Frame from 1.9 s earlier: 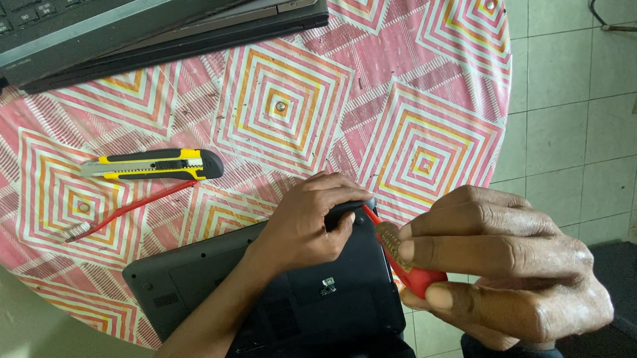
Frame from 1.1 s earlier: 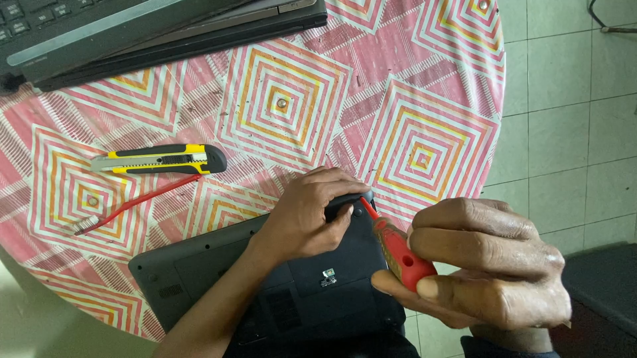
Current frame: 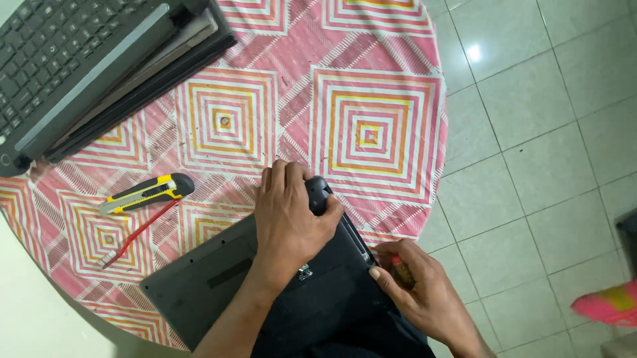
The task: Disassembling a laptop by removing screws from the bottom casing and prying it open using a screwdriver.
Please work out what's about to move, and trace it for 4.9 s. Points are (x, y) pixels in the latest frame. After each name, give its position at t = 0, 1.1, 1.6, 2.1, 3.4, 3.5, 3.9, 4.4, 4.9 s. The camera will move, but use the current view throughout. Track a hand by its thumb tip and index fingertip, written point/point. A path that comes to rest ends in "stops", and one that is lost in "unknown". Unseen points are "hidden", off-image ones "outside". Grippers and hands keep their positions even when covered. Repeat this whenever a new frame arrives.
black laptop with silver lid: (284, 290) (271, 317) outside outside (275, 278) (275, 277) (279, 277) (271, 280) (256, 292)
red screwdriver with worn yellow grip: (402, 271) (400, 313) (388, 341) (373, 352) (401, 273) (399, 272) (403, 268) (395, 273) (382, 286)
yellow and black utility knife: (149, 194) (149, 194) (149, 194) (149, 194) (149, 194) (149, 194) (155, 191) (93, 177) (97, 175)
left hand: (330, 199)/(309, 182) (335, 291)/(303, 253) outside outside (258, 206)/(260, 189) (198, 197)/(201, 176) (136, 211)/(128, 184) (87, 203)/(61, 180) (131, 175)/(124, 161)
right hand: (373, 271)/(376, 257) (366, 333)/(364, 286) (368, 356)/(361, 327) outside/(346, 334) (370, 275)/(379, 253) (369, 276)/(379, 253) (373, 275)/(382, 251) (365, 279)/(377, 257) (348, 288)/(359, 258)

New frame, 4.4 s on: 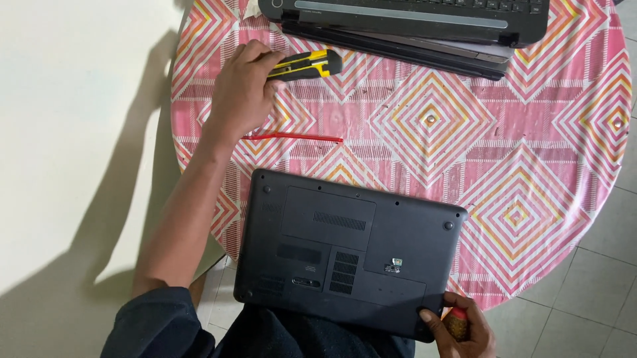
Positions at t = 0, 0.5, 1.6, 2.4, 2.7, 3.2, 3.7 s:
red screwdriver with worn yellow grip: (456, 325) (460, 329) outside outside outside outside outside
left hand: (280, 83)/(284, 52) (347, 97)/(353, 84) (440, 299)/(446, 298) (434, 341)/(440, 342) (434, 340)/(441, 346) (341, 283)/(345, 281) (282, 270)/(289, 268)
right hand: (423, 311)/(442, 301) (423, 310)/(448, 295) outside outside outside outside outside

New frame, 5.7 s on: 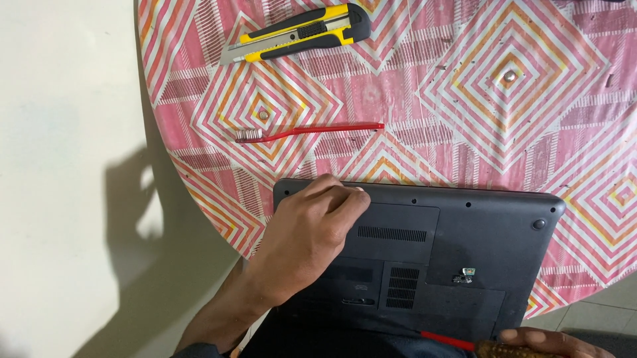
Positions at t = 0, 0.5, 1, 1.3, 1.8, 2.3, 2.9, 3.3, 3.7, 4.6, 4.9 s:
red screwdriver with worn yellow grip: hidden (504, 320) (429, 261) (416, 261) (367, 262) (358, 268) (393, 268) (365, 269) (363, 266) (346, 286) (361, 275)
left hand: (326, 201)/(351, 212) (339, 206)/(339, 196) (332, 210)/(332, 198) stops

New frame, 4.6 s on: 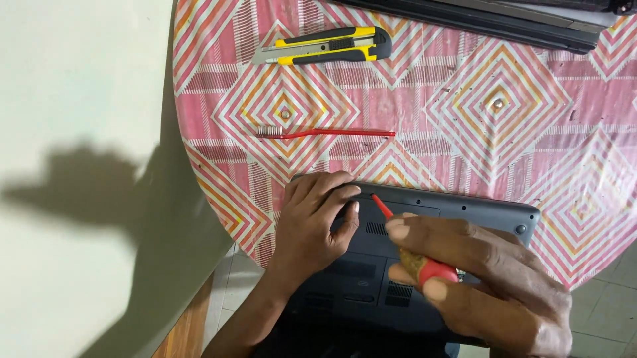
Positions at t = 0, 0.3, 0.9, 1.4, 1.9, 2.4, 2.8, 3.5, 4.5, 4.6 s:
red screwdriver with worn yellow grip: (408, 249) (416, 243) (398, 239) (410, 232) (400, 237) (420, 235) (406, 243) (423, 224) (618, 312) (593, 320)
left hand: (354, 203)/(356, 194) (354, 204)/(357, 193) (354, 202)/(358, 193) (356, 202)/(358, 193) (374, 215)/(361, 187) (385, 228)/(363, 183) (382, 227)/(364, 182) (387, 228)/(364, 183) (347, 210)/(317, 171) (334, 219)/(301, 176)
right hand: (418, 292)/(437, 284) (449, 286)/(452, 287) (406, 287)/(432, 285) (429, 284)/(443, 278) (430, 297)/(434, 290) (421, 280)/(454, 276) (385, 290)/(446, 285) (418, 246)/(475, 263) (603, 284)/(622, 268) (595, 278)/(594, 244)

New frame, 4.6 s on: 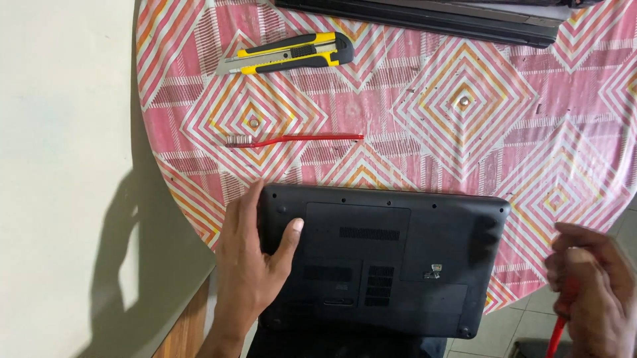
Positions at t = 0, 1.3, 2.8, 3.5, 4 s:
black laptop with silver lid: (376, 261) (503, 282) (451, 252) (514, 226) (469, 221)
red screwdriver with worn yellow grip: (564, 308) outside hidden (620, 320) (617, 315)
left hand: (300, 222)/(267, 181) (346, 326)/(315, 248) (334, 343)/(331, 276) (378, 245)/(366, 220) (375, 232)/(350, 166)
right hand: (565, 266)/(565, 233) outside (562, 300)/(587, 309) (619, 266)/outside (602, 247)/(620, 227)

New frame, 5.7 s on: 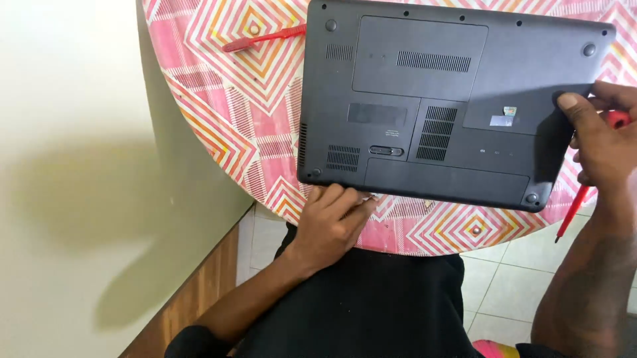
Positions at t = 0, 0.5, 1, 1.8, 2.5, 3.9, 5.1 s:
black laptop with silver lid: (446, 107) (432, 98) stops
red screwdriver with worn yellow grip: (589, 181) (570, 212) (552, 240) (493, 221) (411, 238) (266, 207) (272, 213)
left hand: (370, 204)/(370, 202) (353, 203)/(360, 203) (293, 194)/(295, 191) (302, 176)/(296, 166) (297, 183)/(288, 166) (286, 187)/(275, 169) (270, 218)/(256, 192)

